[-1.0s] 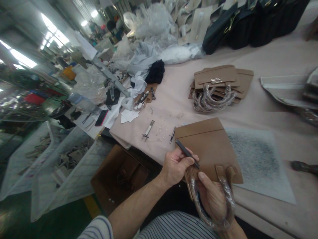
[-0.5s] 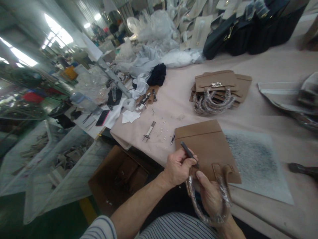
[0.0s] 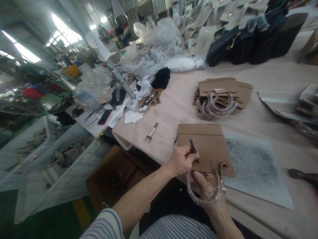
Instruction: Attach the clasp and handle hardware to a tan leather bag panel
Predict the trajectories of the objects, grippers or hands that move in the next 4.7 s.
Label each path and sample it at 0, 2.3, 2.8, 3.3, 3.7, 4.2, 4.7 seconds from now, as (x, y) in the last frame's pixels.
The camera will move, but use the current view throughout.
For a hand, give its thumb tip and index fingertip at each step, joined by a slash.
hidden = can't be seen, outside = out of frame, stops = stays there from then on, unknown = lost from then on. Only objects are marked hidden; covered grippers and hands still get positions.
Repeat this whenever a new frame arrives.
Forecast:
red-handled claw hammer: (309, 177) (249, 163) (283, 171) outside (309, 180) stops
flat steel chisel punch: (194, 149) (199, 157) (197, 158) (197, 158) (194, 162) (192, 161) (189, 155)
left hand: (197, 155)/(197, 153) (201, 164)/(198, 163) (200, 164)/(199, 162) (200, 163)/(201, 161) (197, 164)/(199, 162) (194, 161)/(196, 160) (193, 158)/(196, 157)
right hand: (194, 170)/(193, 167) (253, 189)/(270, 194) unknown

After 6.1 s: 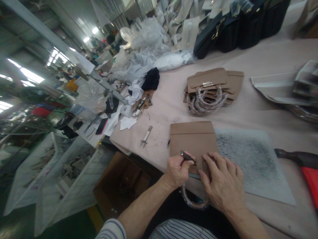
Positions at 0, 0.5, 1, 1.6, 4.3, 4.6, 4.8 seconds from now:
left hand: (192, 159)/(194, 159) (192, 161)/(193, 159) (191, 158)/(191, 157) (193, 159)/(193, 158) (197, 163)/(198, 160) stops

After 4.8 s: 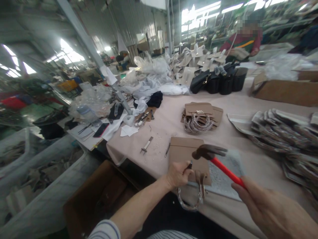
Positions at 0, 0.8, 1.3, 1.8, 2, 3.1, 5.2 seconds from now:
flat steel chisel punch: (189, 166) (186, 160) (159, 147) (153, 148) stops
thin steel hole punch: (167, 149) (167, 149) (167, 149) (169, 146) (167, 144) (184, 163) (191, 169)
left hand: (191, 170)/(192, 170) (189, 159)/(188, 161) (161, 146)/(162, 147) (166, 149)/(165, 148) (165, 151)/(166, 149) (187, 161)/(186, 164) (190, 170)/(192, 170)

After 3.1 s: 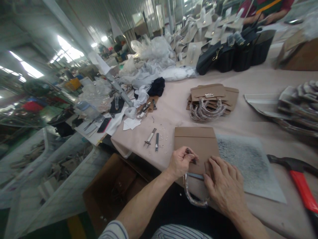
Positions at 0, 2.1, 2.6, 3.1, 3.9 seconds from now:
red-handled claw hammer: (299, 181) hidden hidden (316, 182) (316, 182)
thin steel hole punch: (191, 155) (199, 161) (199, 159) (197, 160) (170, 132)
left hand: (195, 154)/(194, 156) (199, 163)/(201, 163) (199, 163)/(200, 164) (198, 161)/(201, 163) (175, 141)/(174, 142)

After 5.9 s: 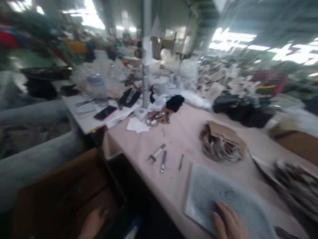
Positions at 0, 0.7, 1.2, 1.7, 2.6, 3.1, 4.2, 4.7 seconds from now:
tan leather bag panel with metal clasp and handle: (224, 135) (224, 135) (231, 138) (213, 184) (223, 196) (223, 196) (231, 197) (231, 197)
small metal caliper gauge: (157, 153) (157, 153) (157, 153) (157, 153) (157, 153) (157, 153) (161, 149) (185, 164)

